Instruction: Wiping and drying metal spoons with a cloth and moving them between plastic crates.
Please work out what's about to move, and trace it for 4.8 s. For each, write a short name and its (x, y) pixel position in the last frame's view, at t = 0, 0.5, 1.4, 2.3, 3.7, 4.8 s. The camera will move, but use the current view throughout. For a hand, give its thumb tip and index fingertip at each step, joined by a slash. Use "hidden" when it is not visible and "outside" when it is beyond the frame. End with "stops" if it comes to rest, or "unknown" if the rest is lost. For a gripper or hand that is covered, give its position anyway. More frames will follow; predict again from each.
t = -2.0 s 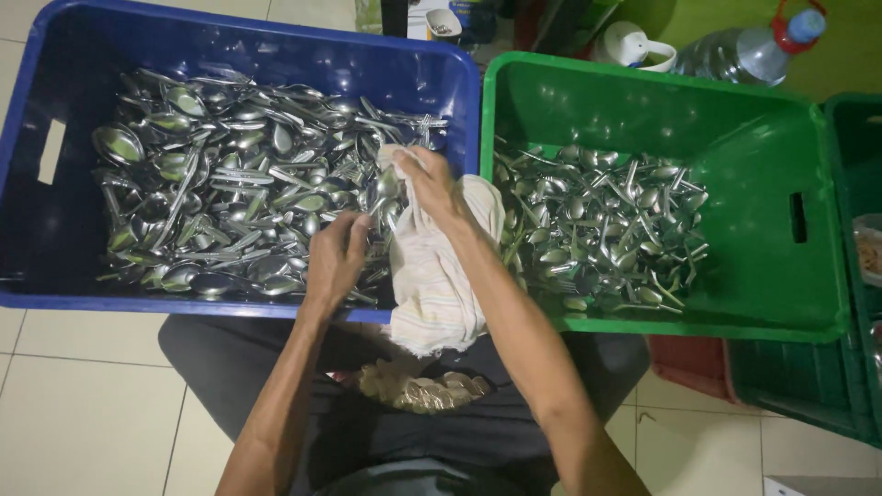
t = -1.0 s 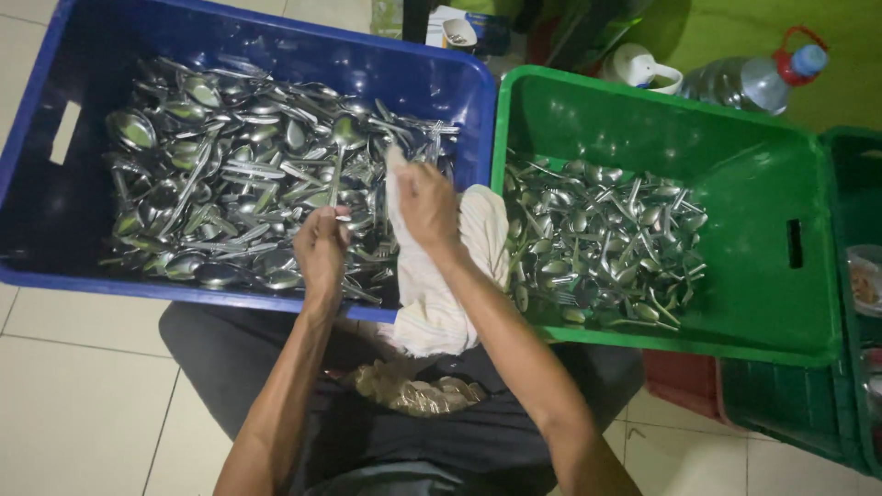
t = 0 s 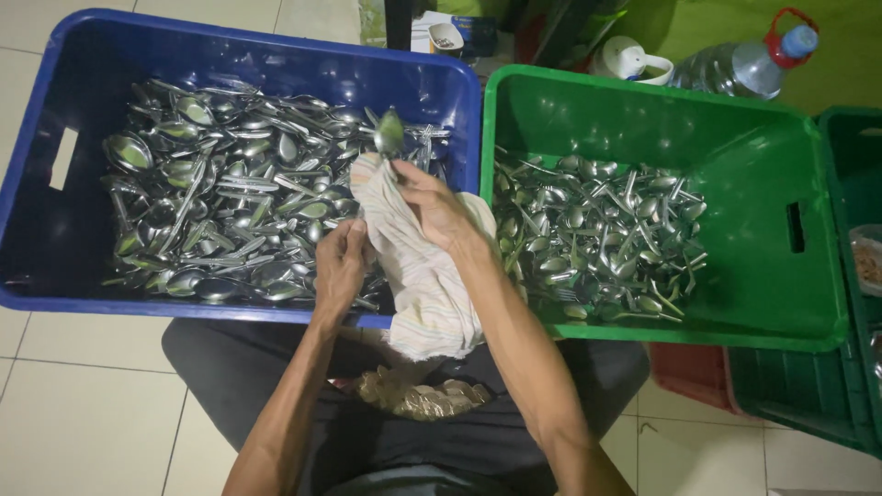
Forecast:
white striped cloth: (425, 276) (432, 283) (439, 296) (440, 294) (436, 294) (436, 280)
metal spoon: (383, 154) (387, 175) (334, 237) (372, 225) (372, 195) (389, 196)
left hand: (359, 225)/(376, 241) (383, 226)/(393, 253) (273, 188)/(290, 186) (387, 191)/(367, 207) (361, 214)/(376, 218) (376, 220)/(386, 218)
right hand: (390, 185)/(388, 161) (378, 172)/(391, 173) (353, 257)/(365, 268) (367, 241)/(376, 238) (392, 194)/(393, 179) (417, 159)/(418, 152)

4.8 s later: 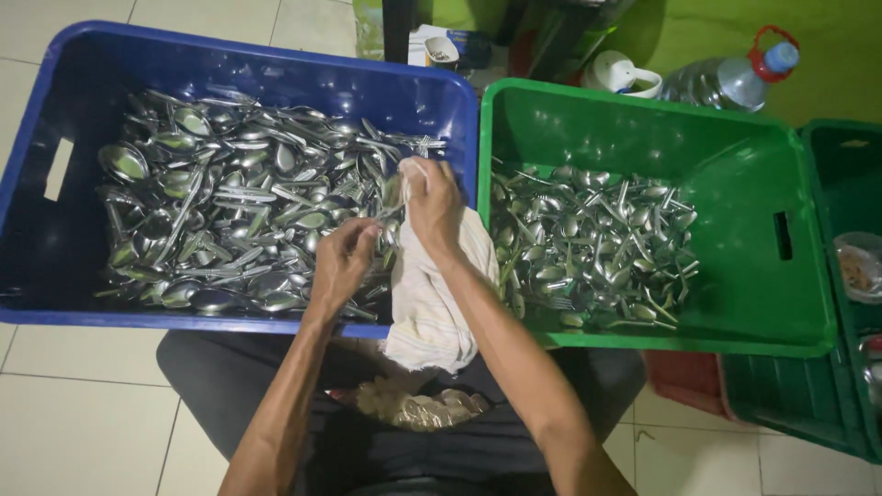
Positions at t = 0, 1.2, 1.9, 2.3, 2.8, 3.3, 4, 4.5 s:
white striped cloth: (433, 289) (435, 305) (433, 309) (434, 308) (434, 292) (436, 304) (437, 307) (431, 286)
metal spoon: (386, 207) (340, 229) (338, 230) (346, 205) (386, 218) (376, 233) hidden hidden
left hand: (373, 231)/(383, 229) (299, 194)/(334, 199) (300, 198)/(332, 201) (336, 221)/(354, 226) (370, 243)/(387, 255) (376, 211)/(354, 208) (338, 148)/(343, 128) (399, 225)/(398, 218)
right hand: (413, 171)/(414, 164) (376, 243)/(365, 233) (352, 247)/(355, 254) (383, 216)/(379, 199) (410, 179)/(390, 183) (375, 232)/(370, 226) (366, 253)/(360, 242) (399, 195)/(407, 174)

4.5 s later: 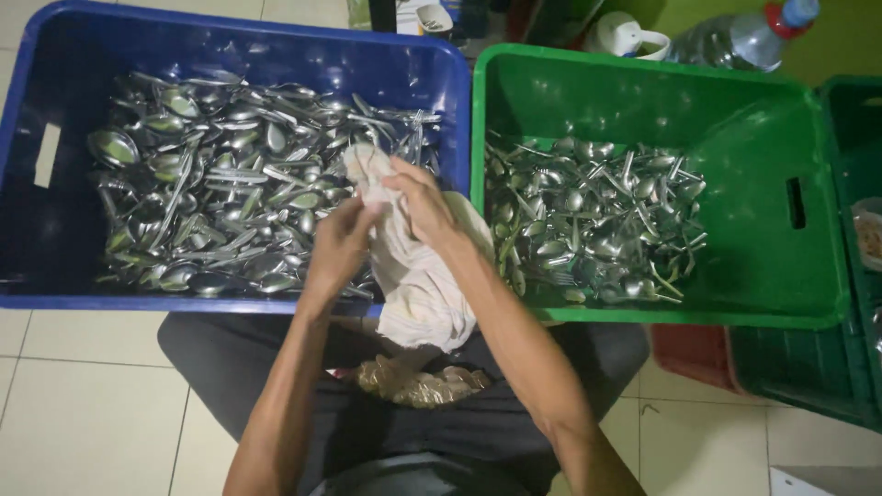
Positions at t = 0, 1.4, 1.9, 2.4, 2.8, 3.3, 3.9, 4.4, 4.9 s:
white striped cloth: (419, 269) (404, 379) (459, 419) (605, 237) (437, 265) (434, 268) (441, 280) (447, 288) (443, 289)
metal spoon: hidden hidden hidden hidden hidden hidden hidden (254, 213) (349, 194)
left hand: (380, 207)/(380, 201) (342, 409)/(375, 355) outside/(479, 418) (485, 347)/(482, 256) (398, 300)/(393, 281) (245, 190)/(242, 185) (201, 201)/(205, 189) (273, 231)/(267, 210) (343, 212)/(355, 223)
right hand: (381, 176)/(389, 154) (511, 274)/(459, 204) (516, 424)/(435, 323) (720, 148)/(533, 216) (411, 134)/(401, 161) (393, 162)/(401, 134) (402, 149)/(396, 156) (393, 165)/(394, 154) (359, 177)/(354, 170)

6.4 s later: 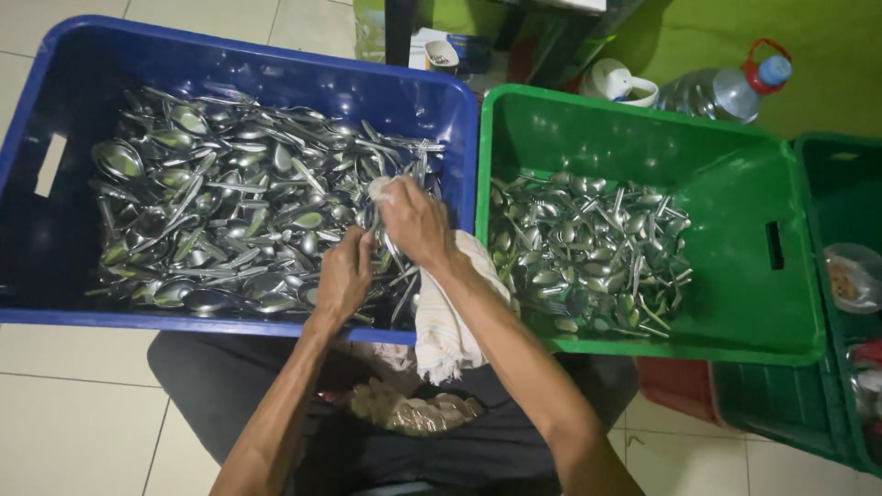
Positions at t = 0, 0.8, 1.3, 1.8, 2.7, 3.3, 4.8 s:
metal spoon: (372, 218) (372, 219) (369, 211) (364, 213) (374, 208) (377, 235) (367, 220)
left hand: (369, 235)/(374, 250) (368, 237)/(373, 250) (352, 232)/(364, 252) (351, 229)/(364, 252) (362, 234)/(367, 252) (380, 252)/(374, 251) (360, 237)/(375, 251)
right hand: (385, 200)/(386, 193) (383, 202)/(384, 195) (397, 185)/(391, 168) (375, 202)/(362, 192) (392, 189)/(381, 174) (401, 190)/(398, 187) (383, 208)/(369, 195)

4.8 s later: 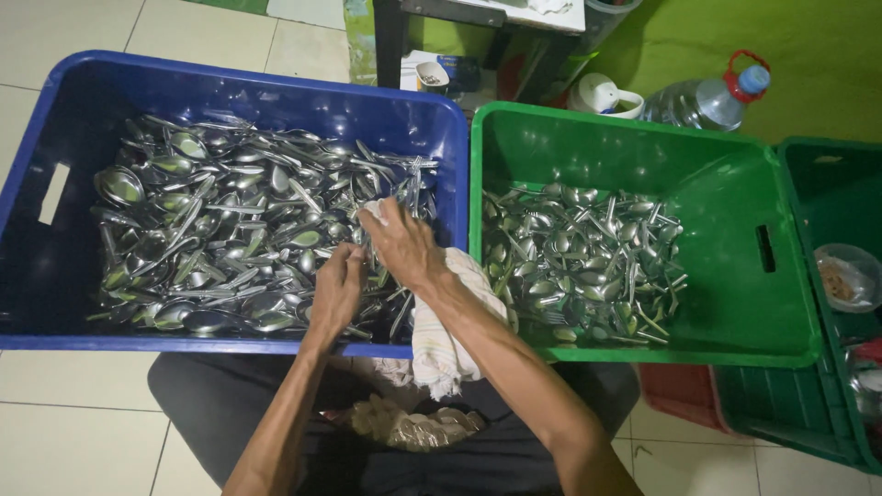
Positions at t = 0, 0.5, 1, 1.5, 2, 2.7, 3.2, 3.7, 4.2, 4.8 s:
white striped cloth: (446, 328) (448, 332) (426, 300) (423, 306) (427, 301) (430, 327) (431, 335) (429, 335) (425, 330) (435, 330)
metal spoon: (361, 237) (349, 246) (347, 190) (376, 190) (384, 190) (341, 238) (327, 239) (328, 228) (339, 238) (369, 218)
left hand: (355, 253)/(370, 266) (345, 251)/(359, 270) (335, 240)/(352, 260) (356, 244)/(370, 262) (385, 248)/(365, 220) (316, 194)/(340, 205) (294, 209)/(300, 201) (285, 196)/(305, 199) (308, 210)/(323, 204) (363, 237)/(369, 245)
right hand: (377, 225)/(363, 213) (362, 252)/(342, 233) (394, 210)/(396, 213) (382, 217)/(374, 202) (384, 207)/(386, 200) (361, 265)/(356, 269) (349, 266)/(348, 283) (361, 260)/(360, 278) (360, 257)/(359, 277) (369, 229)/(365, 233)

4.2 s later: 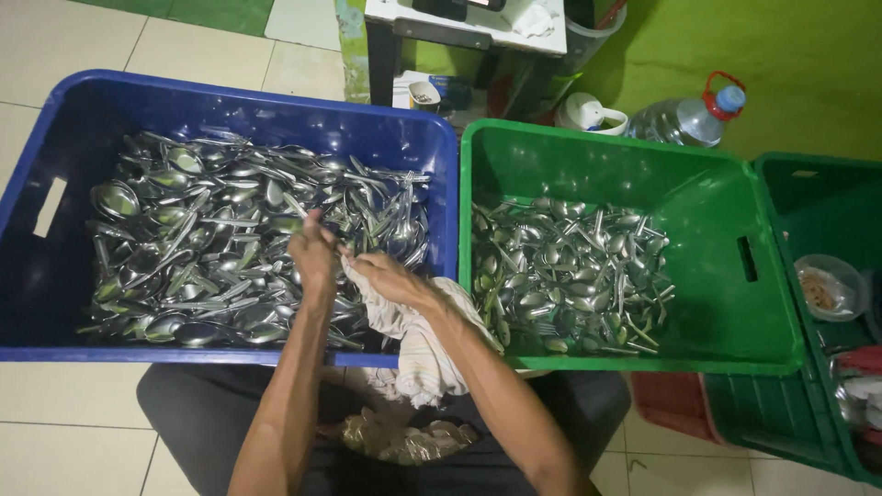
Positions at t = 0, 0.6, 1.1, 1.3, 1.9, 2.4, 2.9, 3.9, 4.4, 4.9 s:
white striped cloth: (422, 338) (431, 338) (423, 322) (421, 323) (439, 340) (438, 340) (422, 332) (420, 327) (419, 311) (421, 308)
metal spoon: (336, 248) (365, 228) (361, 239) (343, 242) (355, 233) (366, 288) (352, 235) (327, 217) (365, 227) (366, 216)
left hand: (305, 221)/(320, 214) (359, 247)/(366, 254) (355, 238)/(349, 227) (339, 245)/(335, 236) (343, 220)/(365, 202) (345, 235)/(356, 221) (349, 225)/(357, 233) (322, 232)/(339, 231) (345, 245)/(362, 263) (351, 241)/(367, 234)
right hand: (357, 266)/(355, 286) (365, 238)/(362, 242) (405, 215)/(408, 210) (387, 217)/(395, 211) (356, 253)/(346, 246) (367, 250)/(359, 244) (353, 253)/(355, 260) (375, 239)/(365, 233) (398, 197)/(399, 199) (408, 198)/(406, 192)

